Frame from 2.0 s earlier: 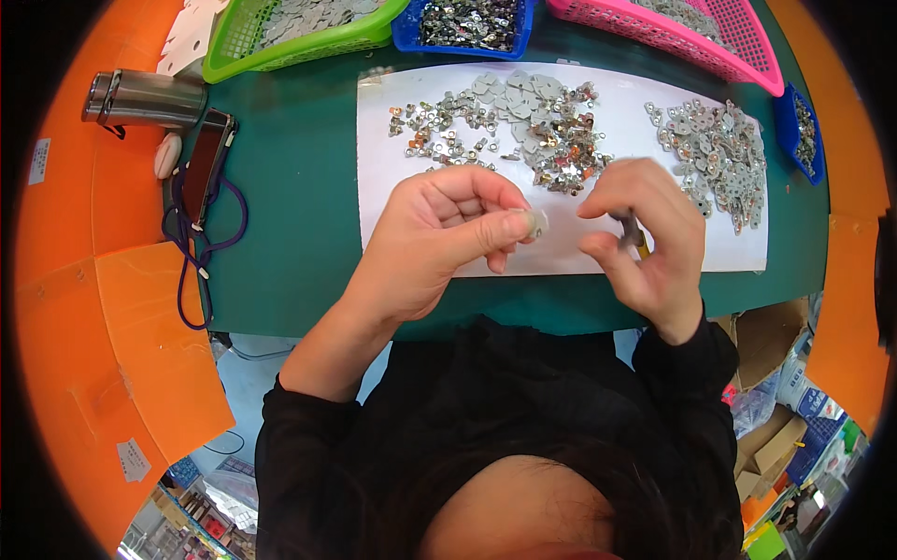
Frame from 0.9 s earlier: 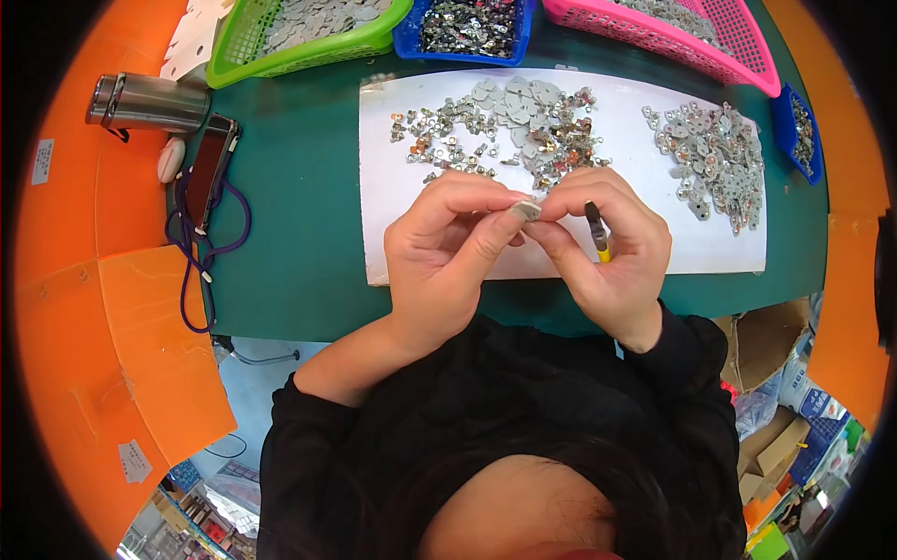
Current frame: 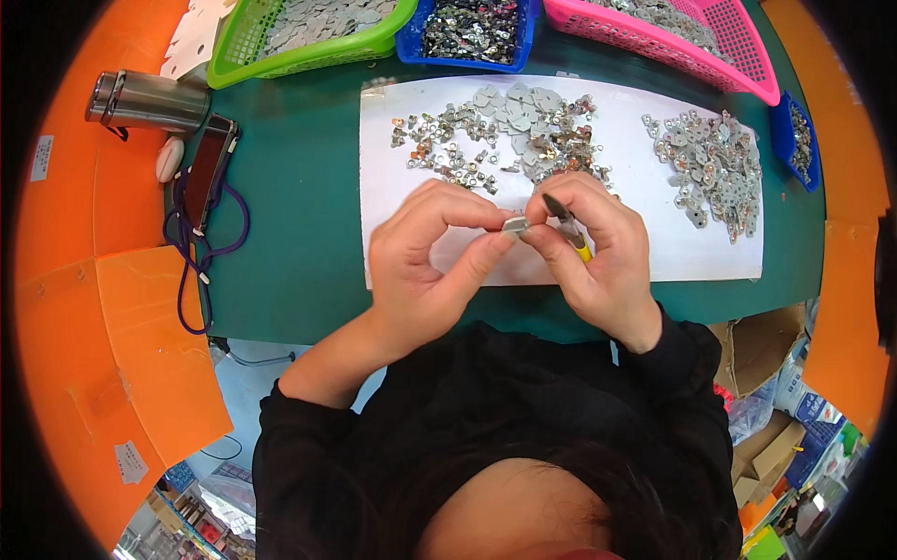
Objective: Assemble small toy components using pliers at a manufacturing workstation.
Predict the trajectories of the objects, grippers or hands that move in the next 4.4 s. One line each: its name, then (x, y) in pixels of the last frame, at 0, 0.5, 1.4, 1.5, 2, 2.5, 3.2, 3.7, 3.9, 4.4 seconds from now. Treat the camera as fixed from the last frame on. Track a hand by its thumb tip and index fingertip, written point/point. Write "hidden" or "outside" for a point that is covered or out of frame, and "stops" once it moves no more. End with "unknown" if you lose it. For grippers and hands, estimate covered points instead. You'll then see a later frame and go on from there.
yellow-handled needle-nose pliers: (572, 231) (566, 253) (565, 264) (565, 264) (559, 266) (559, 246) (572, 239) (547, 293) (538, 305) (507, 238)
gray plastic disc: (514, 225) (523, 237) (507, 233) (506, 233) (509, 234) (509, 228) (517, 255) (511, 311) (512, 320) (392, 206)
left hand: (500, 239)/(493, 218) (491, 243)/(503, 230) (481, 229)/(495, 222) (481, 230)/(495, 222) (474, 246)/(494, 233) (484, 208)/(482, 219) (488, 248)/(500, 245) (499, 308)/(497, 301) (501, 332)/(487, 319) (370, 194)/(388, 215)
right hand: (526, 230)/(535, 219) (565, 235)/(553, 219) (560, 240)/(564, 314) (561, 241)/(564, 314) (552, 246)/(580, 311) (570, 250)/(594, 265) (577, 256)/(630, 240) (557, 308)/(605, 282) (548, 323)/(592, 297) (538, 237)/(507, 197)

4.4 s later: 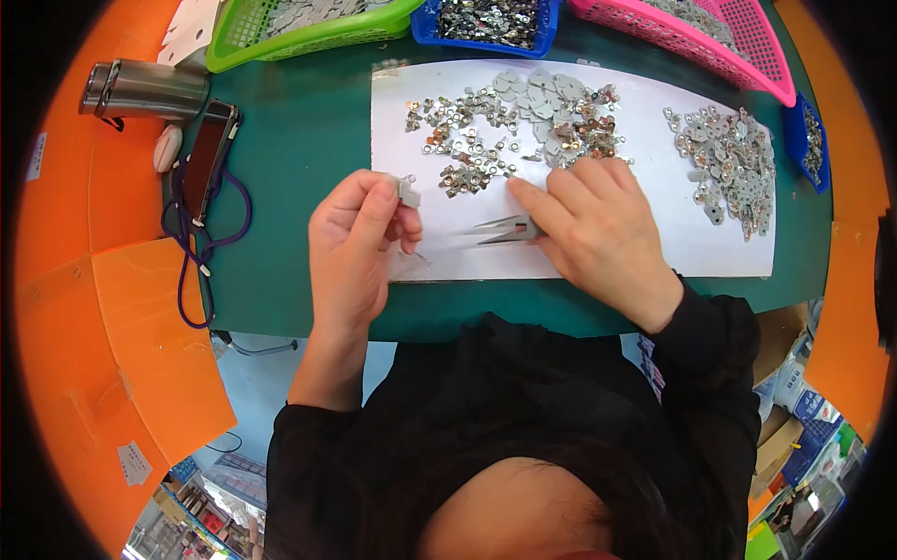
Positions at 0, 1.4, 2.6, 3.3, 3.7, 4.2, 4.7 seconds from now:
yellow-handled needle-nose pliers: (524, 228) (655, 273) (597, 242) (595, 237) (592, 238) (597, 232) (585, 268)
gray plastic disc: (406, 195) (585, 236) (534, 255) (527, 247) (530, 250) (524, 221) (521, 232)
small metal contact with spring: hidden (589, 224) (540, 245) (532, 235) (533, 238) hidden hidden
left hand: (383, 182)/(401, 204) (558, 225)/(579, 239) (524, 252)/(529, 231) (515, 243)/(520, 228) (520, 245)/(523, 226) (512, 221)/(526, 210) (522, 234)/(531, 231)
right hand: (555, 227)/(526, 187) (579, 231)/(595, 220) (583, 238)/(597, 193) (584, 237)/(601, 197) (587, 240)/(600, 210) (583, 243)/(612, 229) (586, 247)/(602, 328)

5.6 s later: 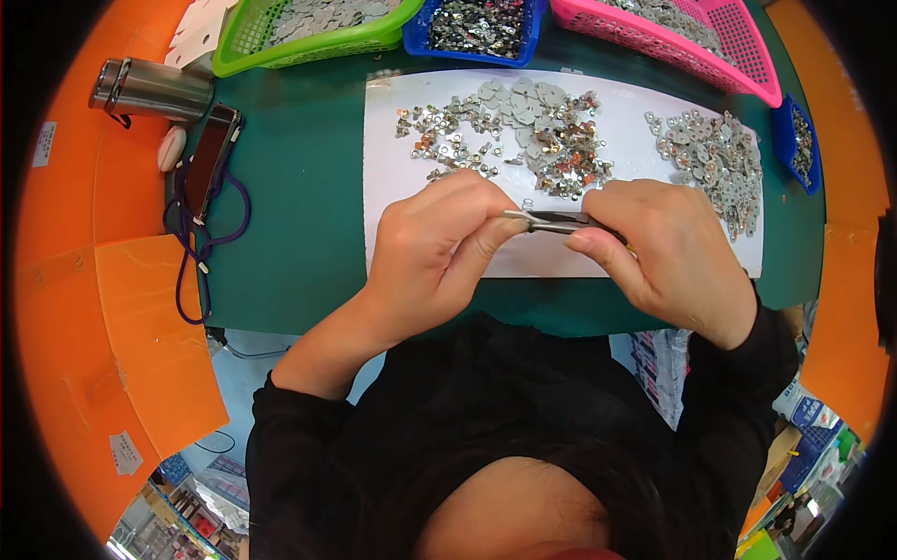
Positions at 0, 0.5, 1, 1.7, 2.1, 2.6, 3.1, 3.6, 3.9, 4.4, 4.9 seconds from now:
yellow-handled needle-nose pliers: (577, 223) (573, 212) (563, 208) (564, 207) (721, 169) (681, 191) (562, 250) (586, 245) (639, 258) (581, 187) (528, 160)
gray plastic disc: (520, 216) (506, 204) (497, 200) (505, 199) hidden hidden hidden hidden hidden hidden hidden
gray plastic disc: hidden hidden hidden hidden hidden hidden hidden hidden (500, 105) (474, 188) (447, 169)
left hand: (513, 220)/(507, 215) (505, 207)/(502, 213) (496, 202)/(505, 204) (505, 205)/(514, 211) (506, 211)/(523, 192) (572, 261)/(580, 231) (541, 246)/(546, 238) (488, 91)/(471, 80) (492, 111)/(483, 101) (464, 188)/(473, 172) (442, 169)/(435, 141)
right hand: (581, 238)/(613, 232) (573, 233)/(613, 223) (563, 230)/(599, 218) (561, 226)/(595, 217) (713, 169)/(720, 186) (685, 193)/(656, 199) (532, 275)/(515, 213) (562, 264)/(549, 223) (578, 246)/(586, 235) (572, 190)/(575, 166) (528, 167)/(535, 148)

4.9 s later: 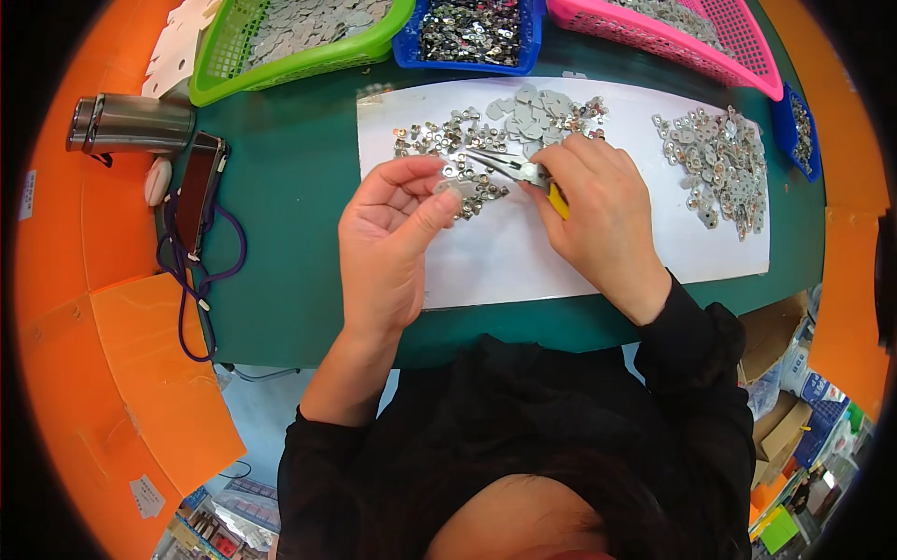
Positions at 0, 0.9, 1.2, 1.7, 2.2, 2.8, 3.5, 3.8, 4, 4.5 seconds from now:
yellow-handled needle-nose pliers: (535, 175) (603, 221) (573, 247) (605, 249) (616, 246) (577, 246) (561, 254) (579, 288) (578, 291) (572, 267)
gray plastic disc: (453, 193) (526, 254) (535, 261) (528, 261) (530, 257) (523, 243) (493, 228) (509, 256) (505, 261) (509, 249)
small metal contact clip: hidden (538, 241) (538, 245) (537, 253) (532, 250) (523, 230) hidden hidden hidden hidden
left hand: (448, 195)/(437, 163) (520, 257)/(519, 203) (529, 264)/(529, 213) (515, 266)/(516, 229) (506, 252)/(521, 227) (502, 246)/(511, 225) (471, 209)/(479, 220) (494, 237)/(493, 244) (493, 247)/(495, 251) (482, 235)/(492, 237)
right hand: (535, 183)/(542, 163) (554, 245)/(557, 230) (569, 252)/(563, 233) (569, 273)/(569, 260) (551, 270)/(564, 246) (566, 270)/(570, 223) (565, 274)/(556, 269) (591, 281)/(576, 340) (586, 279)/(580, 343) (592, 279)/(597, 280)

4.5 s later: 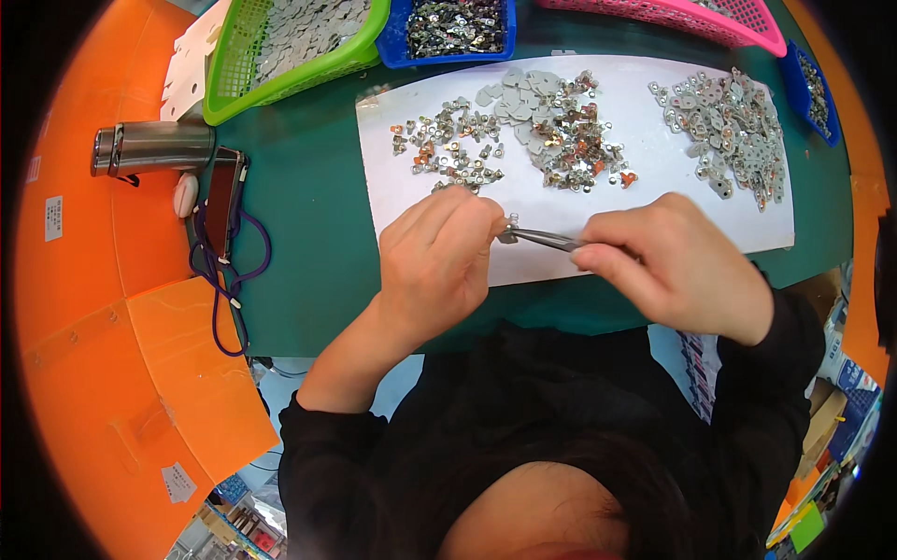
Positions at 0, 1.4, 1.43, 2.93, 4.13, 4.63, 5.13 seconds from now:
yellow-handled needle-nose pliers: (572, 245) (565, 242) (564, 242) (542, 283) (577, 348) stops
gray plastic disc: (506, 231) (503, 263) (501, 264) (433, 231) (535, 274) stops
left hand: (480, 219)/(485, 219) (487, 252)/(493, 251) (487, 250)/(492, 249) (429, 234)/(421, 228) (516, 274)/(526, 253) (518, 276)/(524, 257) (514, 275)/(514, 263)
right hand: (591, 257)/(601, 258) (579, 257)/(606, 238) (578, 256)/(605, 237) (568, 283)/(543, 248) (555, 282)/(555, 283) (560, 274)/(560, 283) (562, 274)/(563, 287)

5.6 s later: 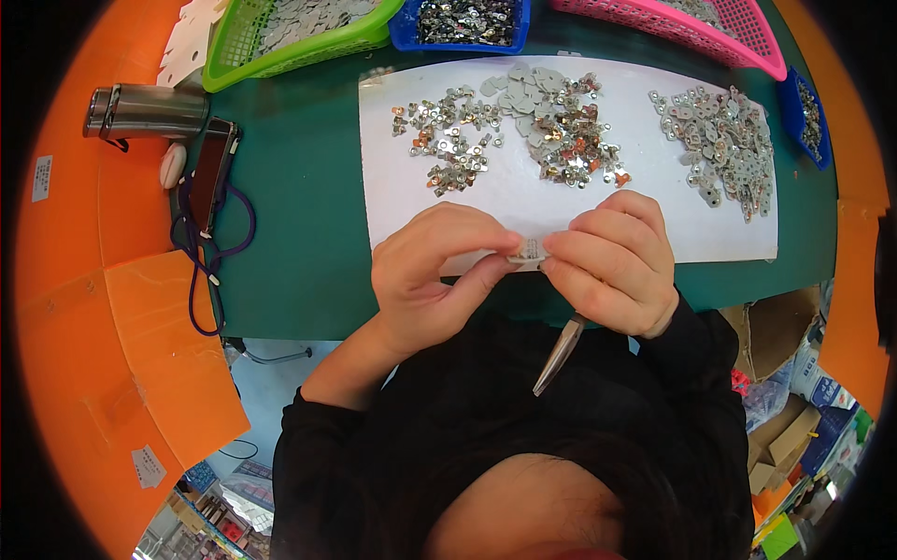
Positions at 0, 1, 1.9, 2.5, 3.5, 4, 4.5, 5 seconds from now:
yellow-handled needle-nose pliers: (572, 332) (618, 252) (598, 201) (547, 214) (643, 333) (586, 346) (594, 202) (590, 197)
gray plastic disc: (527, 258) (545, 232) (405, 164) (423, 166) (413, 154) (425, 154) (465, 183) (446, 173)
small metal contact with spring: (533, 248) (557, 220) hidden hidden hidden hidden hidden hidden
small metal contact clip: hidden hidden (521, 208) (521, 208) (521, 208) (555, 330) (535, 177) (531, 179)
left hand: (512, 262)/(512, 241) (525, 235)/(540, 239) (389, 173)/(411, 170) (408, 178)/(427, 171) (397, 171)/(417, 159) (408, 169)/(424, 161) (442, 190)/(475, 189) (420, 182)/(461, 187)
right hand: (557, 260)/(559, 265) (572, 213)/(572, 212) (582, 207)/(574, 180) (555, 223)/(542, 198) (626, 331)/(629, 324) (572, 328)/(571, 320) (546, 189)/(551, 181) (542, 189)/(542, 172)

